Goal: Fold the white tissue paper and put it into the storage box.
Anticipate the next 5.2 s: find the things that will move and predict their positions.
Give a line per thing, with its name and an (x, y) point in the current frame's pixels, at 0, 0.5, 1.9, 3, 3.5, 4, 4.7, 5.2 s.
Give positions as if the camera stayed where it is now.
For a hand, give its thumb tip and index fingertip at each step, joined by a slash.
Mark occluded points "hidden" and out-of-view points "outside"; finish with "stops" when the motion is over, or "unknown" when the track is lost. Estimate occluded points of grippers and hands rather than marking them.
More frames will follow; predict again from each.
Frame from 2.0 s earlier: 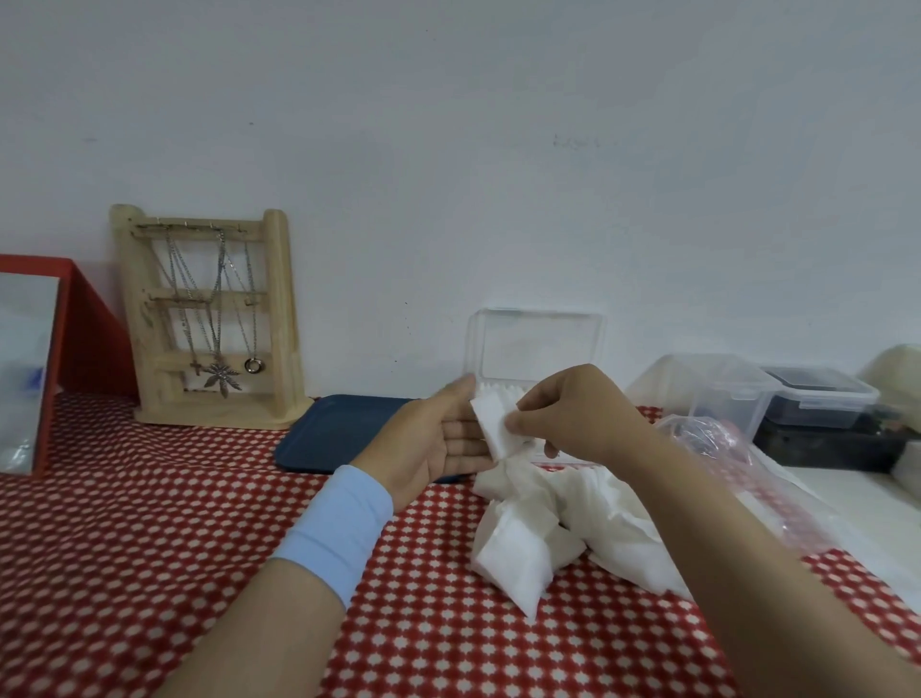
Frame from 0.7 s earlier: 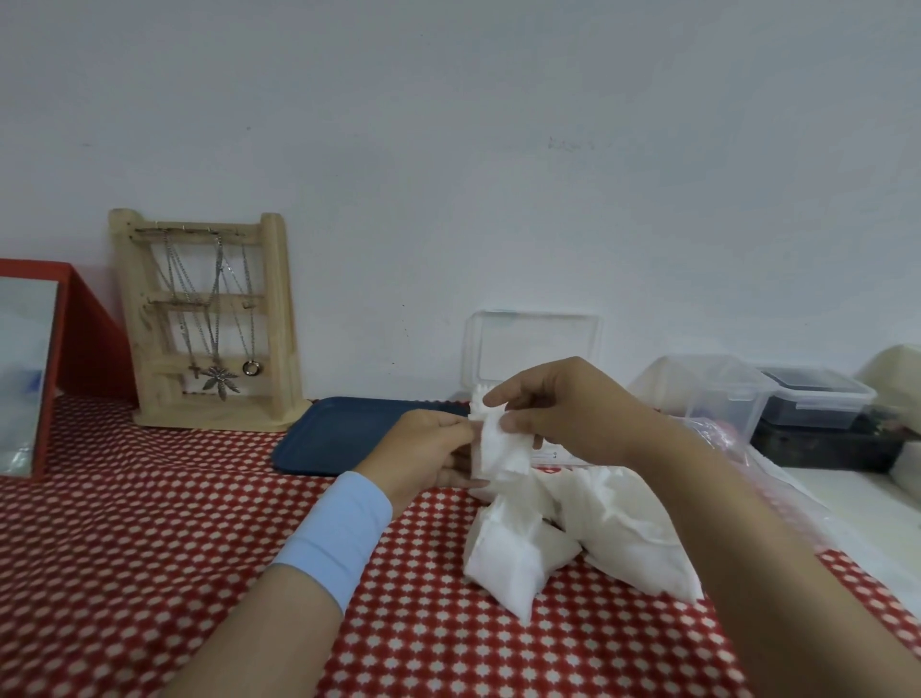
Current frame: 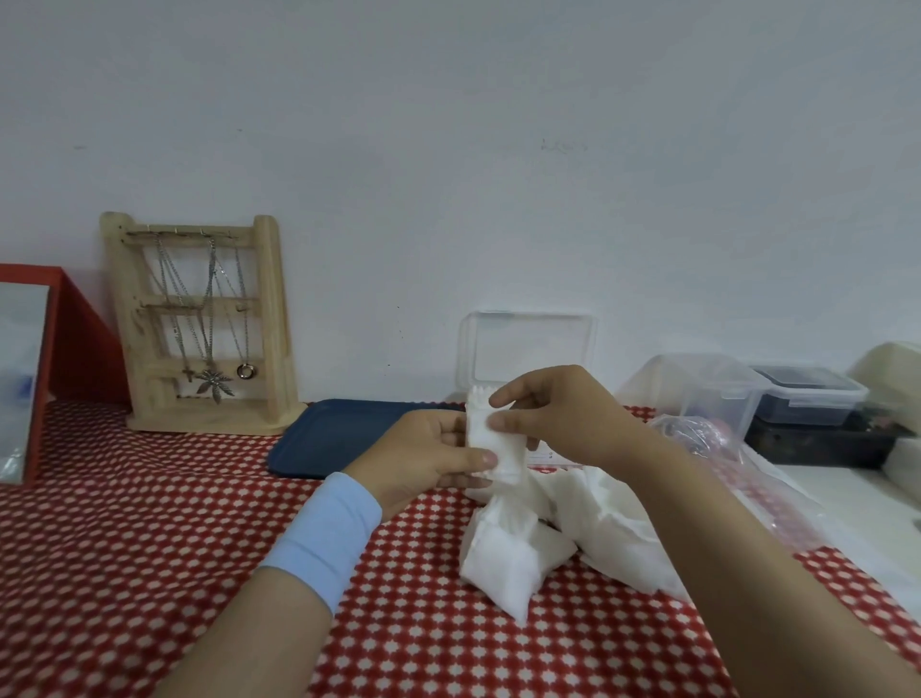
white tissue stack: (495, 439) (460, 438) (417, 471) (428, 472) (439, 471) (423, 475) (418, 476) (444, 476)
left hand: (493, 461)/(498, 436) (455, 432)/(462, 427) (419, 484)/(417, 461) (411, 466)/(426, 462) (442, 491)/(442, 465) (409, 459)/(414, 462) (407, 457)/(414, 459) (421, 440)/(437, 458)
right hand: (490, 417)/(495, 408) (485, 488)/(472, 483) (477, 495)/(456, 481) (441, 445)/(450, 453) (437, 443)/(436, 438) (474, 486)/(450, 483) (449, 450)/(458, 445) (435, 464)/(451, 446)

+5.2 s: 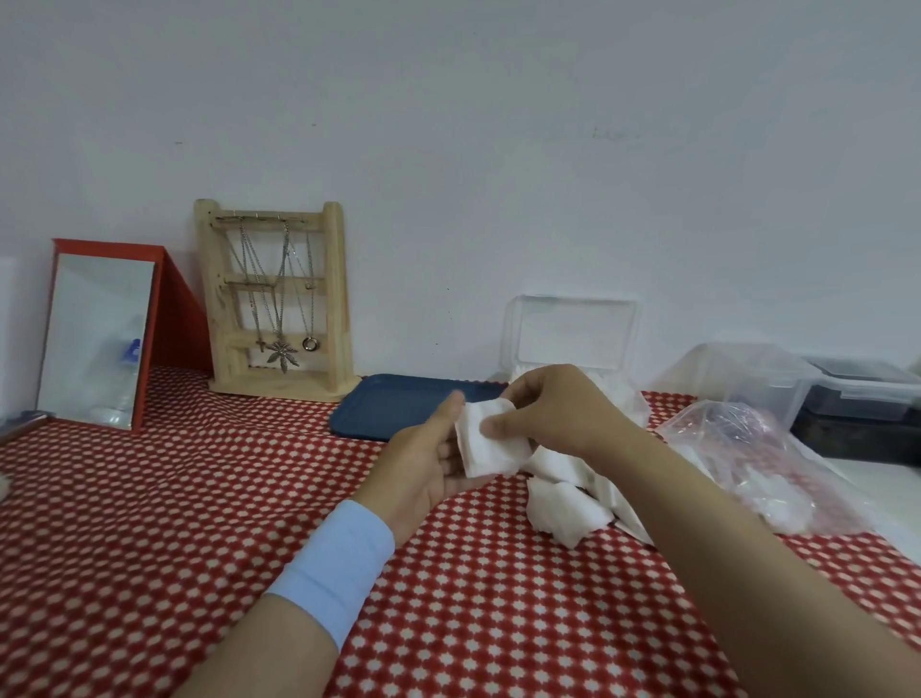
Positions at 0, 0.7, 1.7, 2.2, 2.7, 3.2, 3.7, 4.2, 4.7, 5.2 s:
white tissue stack: (491, 439) (553, 375) (544, 386) hidden hidden hidden hidden hidden hidden hidden
white tissue stack: (558, 466) (558, 466) (558, 466) (558, 466) (558, 466) (558, 466) (550, 451) (525, 418) (513, 432) (494, 429)
left hand: (471, 405)/(484, 425) (521, 373)/(500, 339) (524, 391)/(541, 383) (521, 391)/(534, 374) (552, 374)/(551, 356) (548, 373)/(553, 354) (531, 418)/(539, 407) (520, 419)/(527, 413) (484, 408)/(507, 430) (497, 420)/(504, 423)
right hand: (483, 427)/(498, 413) (549, 364)/(553, 372) (560, 402)/(569, 390) (558, 372)/(555, 399) (591, 357)/(584, 356) (582, 391)/(559, 390) (554, 432)/(542, 404) (536, 394)/(528, 390) (516, 446)/(490, 418) (501, 407)/(512, 435)

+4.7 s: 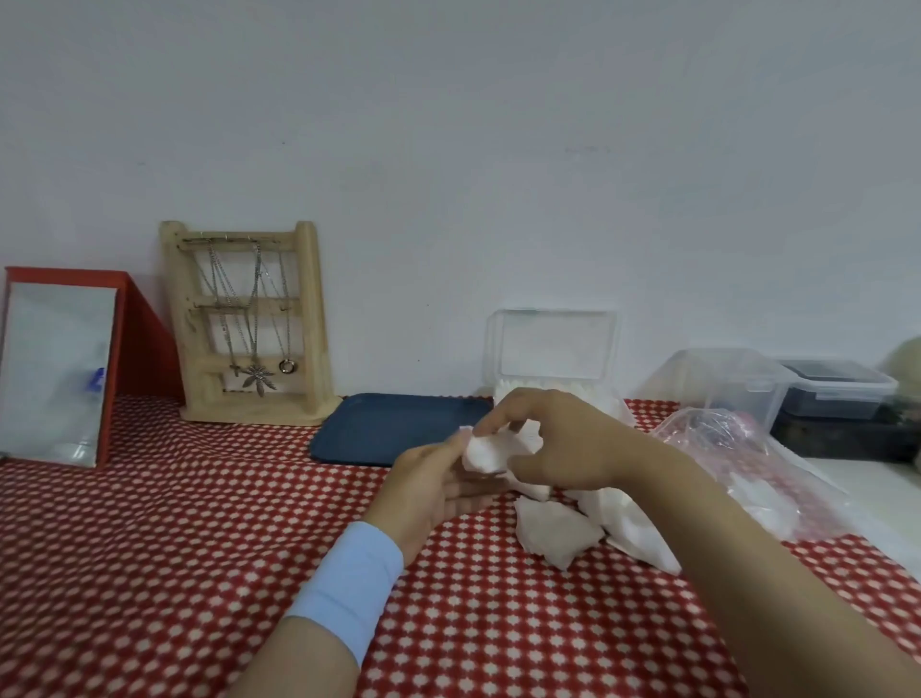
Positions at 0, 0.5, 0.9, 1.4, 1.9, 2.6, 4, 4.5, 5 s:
white tissue stack: (499, 450) (480, 449) (475, 446) (493, 457) (492, 450) (488, 454) (492, 450) (474, 444) (497, 443)
left hand: (469, 428)/(494, 449) (483, 440)/(490, 442) (463, 440)/(471, 440) (461, 423)/(493, 442) (475, 441)/(476, 434) (482, 422)/(486, 437) (472, 434)/(491, 437) (484, 460)/(491, 442) (475, 458)/(482, 452)
right hand: (503, 467)/(475, 438) (487, 427)/(499, 455) (516, 387)/(526, 420) (489, 440)/(506, 443) (497, 425)/(498, 439) (484, 419)/(482, 436) (479, 466)/(472, 439) (479, 443)/(471, 445) (502, 412)/(491, 409)

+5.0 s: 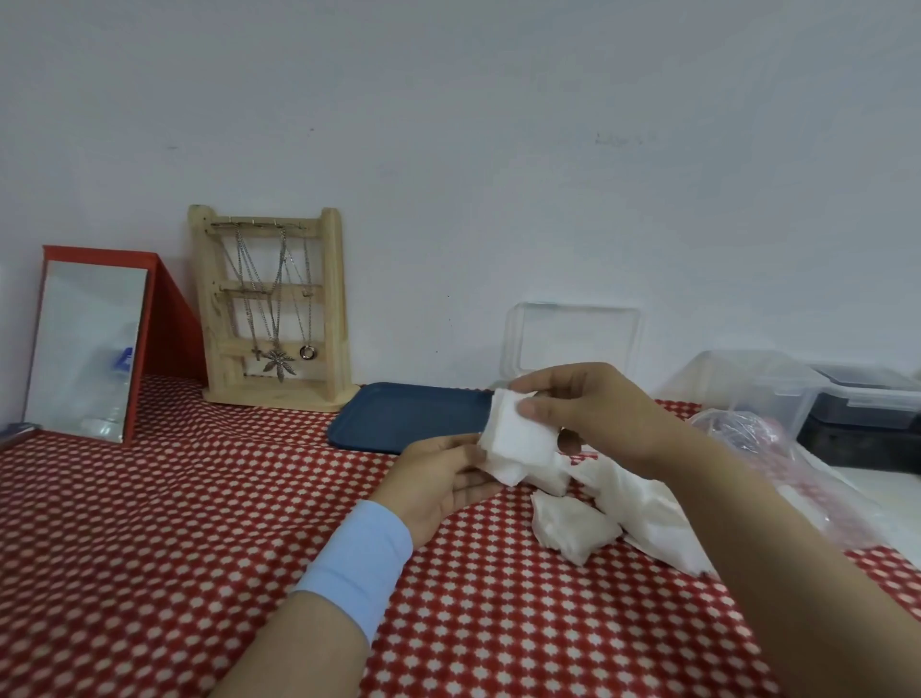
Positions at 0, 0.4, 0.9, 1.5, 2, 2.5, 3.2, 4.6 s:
white tissue stack: (515, 436) (513, 438) (514, 462) (488, 441) (500, 439) (505, 433) (514, 437) (589, 387)
white tissue stack: (573, 527) (573, 527) (573, 527) (538, 503) (561, 521) stops
left hand: (492, 451)/(500, 445) (490, 422)/(512, 427) (509, 461)/(510, 449) (483, 439)/(487, 431) (488, 430)/(499, 430) (490, 419)/(502, 425) (483, 425)/(498, 432) (557, 399)/(559, 410)
right hand: (523, 404)/(511, 401) (516, 416)/(521, 418) (521, 434)/(516, 418) (535, 463)/(536, 455) (513, 412)/(527, 418) (502, 419)/(518, 416) (512, 416)/(538, 422) (595, 384)/(603, 390)

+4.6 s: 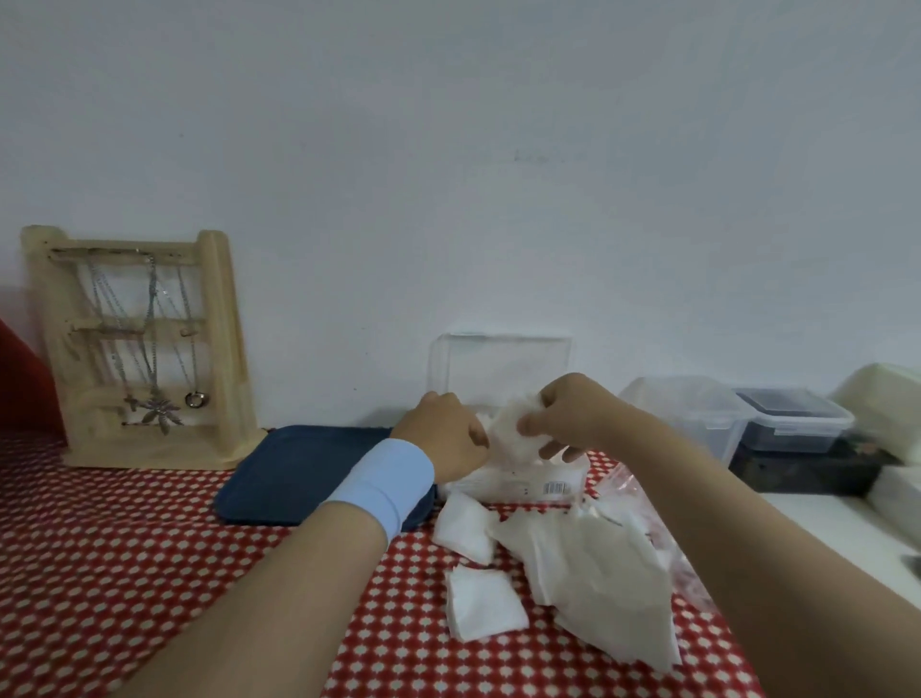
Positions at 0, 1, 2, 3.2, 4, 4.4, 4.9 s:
white tissue stack: (518, 430) (490, 453) hidden hidden hidden hidden hidden
white tissue stack: (466, 527) (466, 527) (459, 530) (408, 487) (441, 496) (444, 489) (462, 496)
white tissue stack: (484, 603) (484, 603) (484, 603) (485, 609) (440, 491) (442, 491) (462, 498)
left hand: (484, 445)/(487, 456) (491, 480)/(483, 412) (415, 501)/(428, 483) (398, 479)/(400, 470) (417, 480)/(435, 482) (426, 476)/(445, 472) (451, 483)/(448, 459)
right hand: (524, 428)/(533, 431) (501, 435)/(498, 452) (466, 536)/(472, 521) (472, 611)/(435, 561) (422, 490)/(448, 480) (423, 479)/(449, 455) (448, 489)/(457, 500)

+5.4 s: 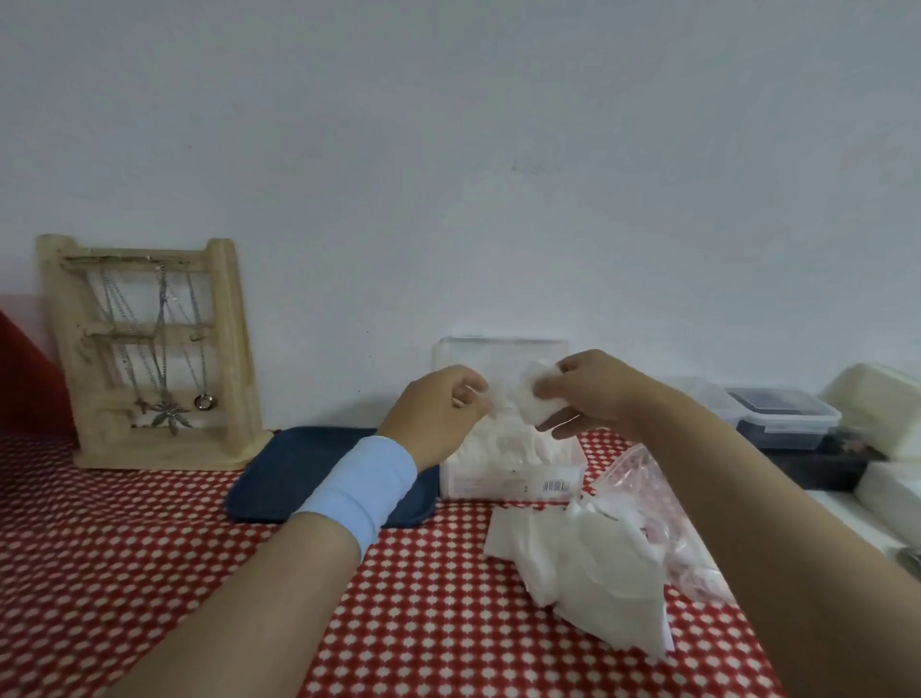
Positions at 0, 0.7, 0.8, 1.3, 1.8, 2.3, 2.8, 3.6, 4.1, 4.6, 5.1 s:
white tissue stack: (527, 394) (514, 440) (508, 445) hidden hidden hidden hidden hidden hidden hidden hidden
white tissue stack: (527, 394) (515, 442) (508, 446) hidden hidden hidden hidden hidden hidden hidden hidden
loose pile of white tissues: (590, 571) (590, 571) (590, 571) (590, 571) (590, 571) (590, 571) (587, 581) (529, 593) stops
white tissue piece: hidden hidden hidden hidden hidden hidden hidden (454, 507) (465, 499) (444, 496) (414, 490)
left hand: (491, 398)/(490, 389) (488, 448)/(500, 438) (488, 448)/(501, 437) (495, 457)/(485, 408) (504, 446)/(495, 399) (525, 454)/(523, 397) (551, 585)/(543, 584) (431, 507)/(446, 529) (450, 495)/(449, 478) (425, 503)/(436, 483) (391, 484)/(405, 478)
right hand: (534, 392)/(537, 393) (532, 458)/(549, 441) (522, 459)/(536, 443) (510, 433)/(508, 457) (553, 405)/(541, 394) (563, 439)/(543, 396) (586, 625)/(539, 553) (455, 520)/(446, 500) (456, 492)/(470, 522) (431, 498)/(434, 473) (423, 485)/(440, 504)

